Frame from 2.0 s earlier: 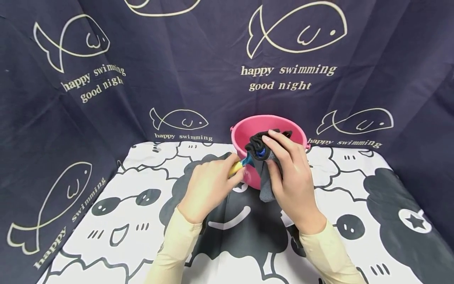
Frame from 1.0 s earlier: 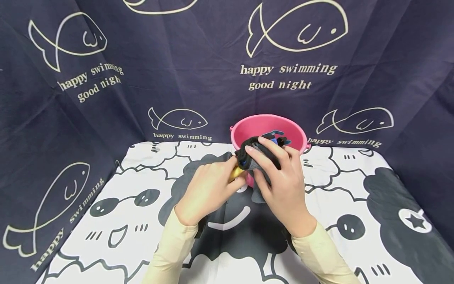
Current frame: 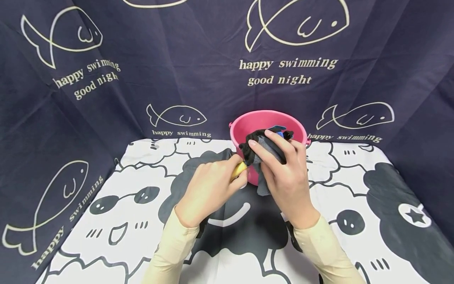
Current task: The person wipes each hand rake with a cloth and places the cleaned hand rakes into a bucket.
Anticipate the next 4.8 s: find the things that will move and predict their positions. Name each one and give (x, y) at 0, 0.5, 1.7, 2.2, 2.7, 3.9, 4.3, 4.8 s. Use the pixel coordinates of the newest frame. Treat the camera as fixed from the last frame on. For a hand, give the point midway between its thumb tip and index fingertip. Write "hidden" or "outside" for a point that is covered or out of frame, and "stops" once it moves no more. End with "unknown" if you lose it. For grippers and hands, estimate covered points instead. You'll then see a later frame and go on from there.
blue hand rake with yellow handle: (250, 162) (250, 162) (255, 162) (257, 161) (259, 161) stops
gray and black cloth: (267, 153) (269, 153) (277, 147) (280, 146) (283, 145) (292, 145) (280, 147) (288, 146)
right hand: (262, 151) (263, 149) (273, 144) (275, 143) (278, 142) (284, 139) (276, 145) (282, 143)

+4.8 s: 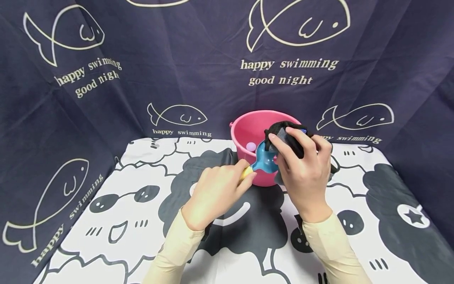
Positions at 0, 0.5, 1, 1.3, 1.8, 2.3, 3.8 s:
blue hand rake with yellow handle: (262, 162) (259, 162) (258, 161) (257, 159) (257, 159) (252, 156) (253, 159)
gray and black cloth: (289, 145) (299, 142) (308, 142) (309, 142) (295, 149) (263, 160) (269, 156)
left hand: (248, 178) (244, 178) (241, 176) (242, 175) (244, 171) stops
right hand: (283, 142) (293, 137) (307, 133) (308, 134) (292, 144) (260, 161) (266, 155)

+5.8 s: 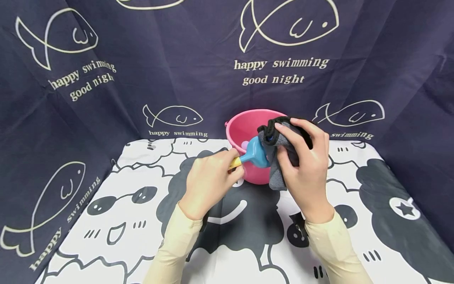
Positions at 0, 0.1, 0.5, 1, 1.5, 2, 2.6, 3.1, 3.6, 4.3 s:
blue hand rake with yellow handle: (252, 155) (253, 154) (253, 153) (254, 155) (247, 154) (241, 149) (238, 123) (252, 130) hidden hidden
gray and black cloth: (283, 147) (283, 146) (284, 145) (289, 145) (290, 145) (297, 144) (298, 144) (301, 143) (300, 144) hidden
left hand: (237, 167) (240, 165) (241, 163) (241, 163) (231, 166) (224, 162) (229, 135) (250, 129) (258, 140) unknown
right hand: (285, 135) (285, 135) (288, 134) (294, 133) (295, 132) (305, 128) (310, 128) stops

